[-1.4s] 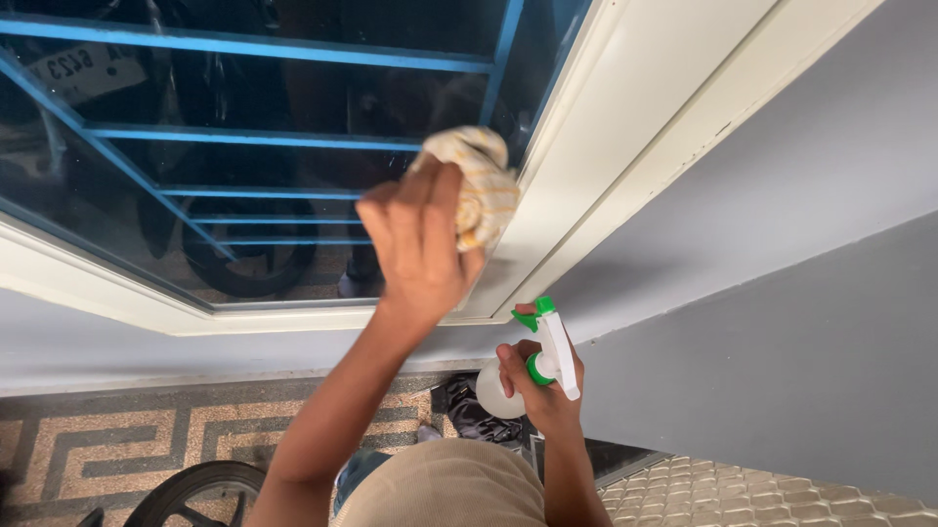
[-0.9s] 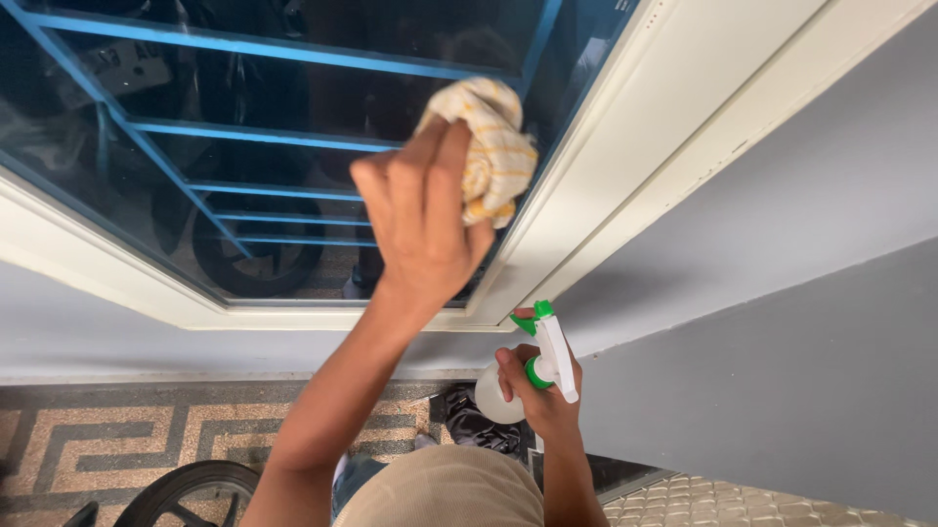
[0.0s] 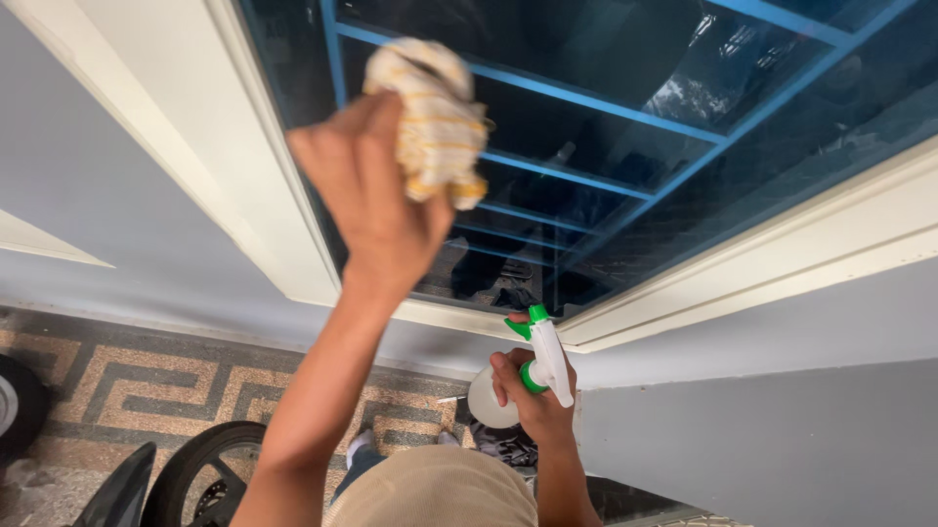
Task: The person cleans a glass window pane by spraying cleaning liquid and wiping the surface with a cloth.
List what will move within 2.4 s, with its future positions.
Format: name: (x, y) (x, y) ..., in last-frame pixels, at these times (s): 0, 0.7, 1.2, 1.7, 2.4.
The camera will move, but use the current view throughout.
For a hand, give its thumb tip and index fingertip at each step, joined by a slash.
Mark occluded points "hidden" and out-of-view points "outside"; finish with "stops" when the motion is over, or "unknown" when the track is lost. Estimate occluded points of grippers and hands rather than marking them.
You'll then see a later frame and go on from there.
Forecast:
white and yellow checked cloth: (428, 120) (346, 158) (353, 235) (359, 153) (395, 197)
white spray bottle with green nozzle: (523, 378) (414, 371) (399, 373) (401, 379) (423, 381)
left hand: (431, 164)/(392, 105) (353, 194)/(323, 138) (347, 257)/(343, 218) (348, 199)/(337, 134) (385, 231)/(381, 179)
right hand: (496, 356)/(512, 318) (391, 344)/(414, 308) (377, 346)/(403, 310) (379, 350)/(406, 317) (405, 352)/(432, 320)

